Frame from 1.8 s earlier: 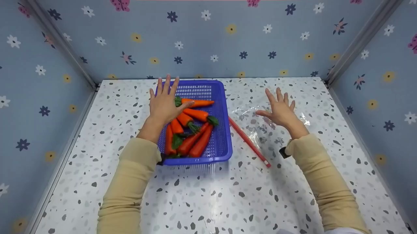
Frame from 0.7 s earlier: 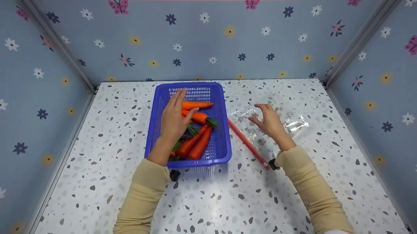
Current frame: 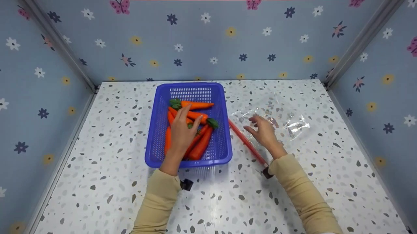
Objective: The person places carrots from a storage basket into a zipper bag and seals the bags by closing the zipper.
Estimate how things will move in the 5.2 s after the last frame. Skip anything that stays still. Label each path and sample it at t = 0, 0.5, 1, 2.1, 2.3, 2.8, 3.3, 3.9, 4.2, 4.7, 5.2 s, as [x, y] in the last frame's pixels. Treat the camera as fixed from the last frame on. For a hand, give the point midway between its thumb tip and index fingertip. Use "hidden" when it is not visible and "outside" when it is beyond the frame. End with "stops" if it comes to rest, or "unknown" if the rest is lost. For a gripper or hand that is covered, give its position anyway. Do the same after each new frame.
clear zipper bag with red zip: [268, 127] [268, 127] [268, 127] [267, 125] [269, 127] [262, 133] [254, 134] [248, 127] [248, 119] [249, 110] [252, 109]
left hand: [193, 107] [197, 114] [201, 119] [209, 127] [211, 128] [224, 131] [239, 132] [239, 118] [231, 115] [219, 109] [222, 105]
right hand: [242, 121] [240, 128] [239, 132] [243, 131] [243, 131] [243, 131] [241, 128] [244, 115] [253, 106] [270, 98] [271, 98]

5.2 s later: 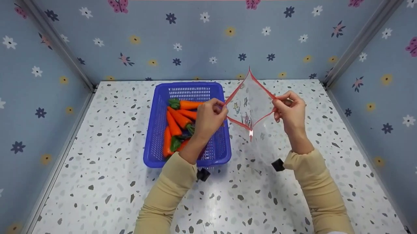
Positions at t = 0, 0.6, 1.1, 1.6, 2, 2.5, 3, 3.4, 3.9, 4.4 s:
red-orange leafless carrot: [200, 145] [200, 145] [200, 145] [200, 145] [200, 145] [200, 145] [200, 145] [200, 145] [203, 141] [204, 134]
left hand: [221, 104] [226, 101] [211, 110] [204, 125] [199, 131] [198, 134] [199, 138] [199, 141] [198, 139] [199, 134]
right hand: [270, 97] [261, 100] stops

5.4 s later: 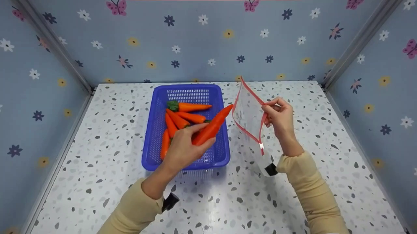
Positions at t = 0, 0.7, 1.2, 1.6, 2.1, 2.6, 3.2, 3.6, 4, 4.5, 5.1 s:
clear zipper bag with red zip: [250, 116] [251, 118] [250, 120] [250, 120] [251, 117] [252, 115] [254, 114] [252, 115] [247, 118] [243, 122] [241, 123]
red-orange leafless carrot: [210, 128] [228, 121] [236, 115] [240, 108] [241, 123] [253, 145] [255, 143] [253, 145] [248, 149] [246, 151] [245, 152]
left hand: [208, 128] [224, 121] [234, 112] [238, 103] [239, 96] [226, 98] [200, 113] [190, 125] [185, 133] [181, 139] [183, 144]
right hand: [259, 103] [258, 103] [256, 102] [255, 102] [259, 99] [266, 95] [268, 94] [265, 96] [260, 101] [256, 105] [254, 107]

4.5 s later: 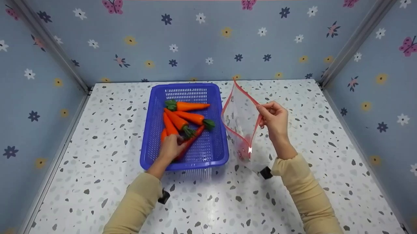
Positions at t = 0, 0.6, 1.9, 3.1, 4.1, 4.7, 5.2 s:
red-orange leafless carrot: [245, 150] [244, 150] [244, 151] [242, 149] [244, 144] [247, 140] [249, 134]
red-orange leafless carrot: [188, 144] [189, 143] [191, 143] [190, 129] [221, 127] [223, 129] [236, 138]
left hand: [180, 139] [182, 144] [183, 143] [181, 134] [211, 128] [217, 116] [207, 115]

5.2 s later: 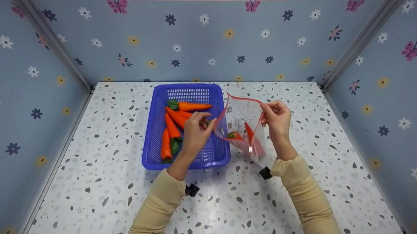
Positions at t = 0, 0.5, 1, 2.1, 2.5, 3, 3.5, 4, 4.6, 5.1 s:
orange carrot with green leaves: [166, 146] [166, 146] hidden [170, 143] [171, 143] [172, 142] [173, 138] [175, 131] [189, 123] [209, 123]
left hand: [209, 115] [189, 119] [172, 130] [171, 140] [169, 140] [171, 143] [171, 139] [173, 131] [186, 126] [201, 126]

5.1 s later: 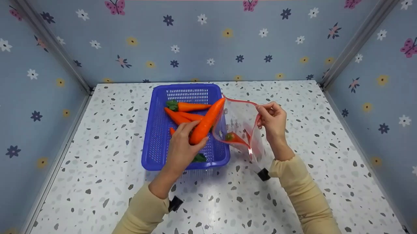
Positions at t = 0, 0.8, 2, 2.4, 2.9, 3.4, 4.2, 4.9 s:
orange carrot with green leaves: [207, 123] [227, 124] [235, 128] stops
orange carrot with green leaves: [175, 133] [175, 133] [175, 133] [175, 133] [175, 133] [175, 133] [175, 133] [181, 140]
left hand: [200, 127] [218, 124] [236, 119] [229, 118] [208, 119] [199, 122] [179, 132] [181, 141]

